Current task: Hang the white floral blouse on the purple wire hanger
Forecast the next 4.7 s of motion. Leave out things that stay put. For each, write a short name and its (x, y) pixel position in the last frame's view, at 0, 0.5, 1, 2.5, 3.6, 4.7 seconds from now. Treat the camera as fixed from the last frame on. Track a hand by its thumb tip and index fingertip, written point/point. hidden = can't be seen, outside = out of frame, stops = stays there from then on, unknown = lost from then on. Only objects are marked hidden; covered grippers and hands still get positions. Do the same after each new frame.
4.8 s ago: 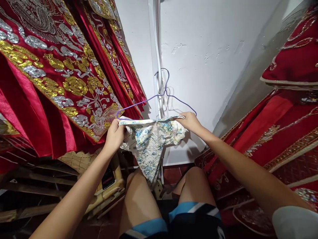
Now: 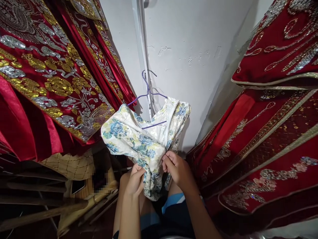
white floral blouse: (148, 145) (147, 138) (146, 139) (154, 139) (167, 181) (153, 146)
purple wire hanger: (148, 106) (146, 106) (148, 100) (144, 108) stops
right hand: (163, 155)/(165, 163) (159, 162)/(161, 169) (154, 118)/(159, 124) (159, 150)/(163, 156) (166, 174)/(165, 167) (169, 124)/(171, 125)

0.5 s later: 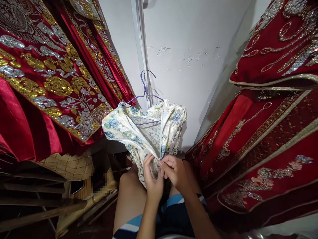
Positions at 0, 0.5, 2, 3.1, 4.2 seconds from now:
white floral blouse: (147, 138) (145, 139) (153, 139) (166, 181) (152, 146)
purple wire hanger: (145, 106) (148, 100) (143, 108) stops
left hand: (156, 166)/(152, 158) (156, 167)/(157, 168) (115, 144)/(116, 141) (166, 159)/(169, 160) (115, 137)/(114, 140)
right hand: (158, 162)/(160, 169) (154, 118)/(158, 124) (158, 150)/(162, 156) (165, 173)/(165, 167) (169, 124)/(170, 126)

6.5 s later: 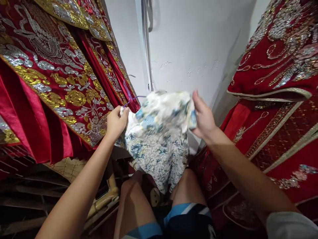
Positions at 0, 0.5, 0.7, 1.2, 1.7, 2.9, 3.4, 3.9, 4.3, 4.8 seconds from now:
white floral blouse: (158, 138) (116, 179) (125, 177) (149, 143) (150, 147) (152, 140) (152, 140) (160, 141) (158, 145) (162, 136)
purple wire hanger: (130, 102) (135, 105) (137, 106) (143, 109) (152, 114) (154, 115) (156, 111) (158, 106) (159, 106) (152, 111)

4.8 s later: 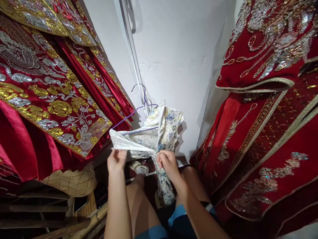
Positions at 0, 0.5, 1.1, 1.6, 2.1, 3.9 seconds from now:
white floral blouse: (157, 138) (164, 180) (166, 184) (152, 160) (148, 154) (156, 149)
left hand: (115, 146)/(118, 143) (139, 161)/(141, 164) (156, 164)/(156, 154) (134, 164)/(127, 176) (118, 142)/(117, 148) (115, 127)/(116, 132)
right hand: (159, 156)/(158, 164) (177, 163)/(184, 173) (161, 170)/(162, 170) (157, 118)/(157, 123) (168, 127)/(171, 130) (185, 116)/(175, 117)

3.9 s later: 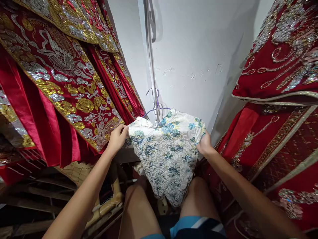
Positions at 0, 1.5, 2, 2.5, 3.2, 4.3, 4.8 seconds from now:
white floral blouse: (165, 151) hidden (158, 154) (154, 152) (161, 147) (161, 155) (148, 149)
purple wire hanger: (158, 113) hidden hidden (157, 119) (157, 120) (156, 112) (152, 120)
right hand: (198, 122)/(186, 121) (183, 172)/(167, 185) (171, 168)/(172, 178) (170, 173)/(171, 182) (167, 179)/(170, 189) (161, 124)/(161, 131) (159, 149)/(163, 153)

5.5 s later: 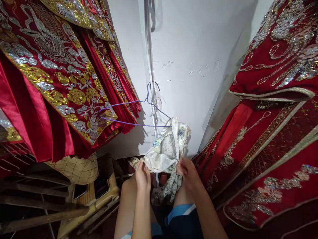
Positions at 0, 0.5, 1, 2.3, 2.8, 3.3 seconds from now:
white floral blouse: (168, 153) (174, 179) (176, 176) (155, 153) (160, 147) (163, 150)
purple wire hanger: (142, 113) (142, 113) (142, 113) (156, 112) (160, 110) (162, 109)
left hand: (143, 159)/(143, 159) (172, 162)/(174, 165) (163, 183)/(159, 185) (131, 122)/(136, 118) (132, 125)/(136, 125) (133, 125)/(136, 125)
right hand: (178, 160)/(180, 168) (176, 166)/(168, 167) (176, 153)/(177, 152) unknown

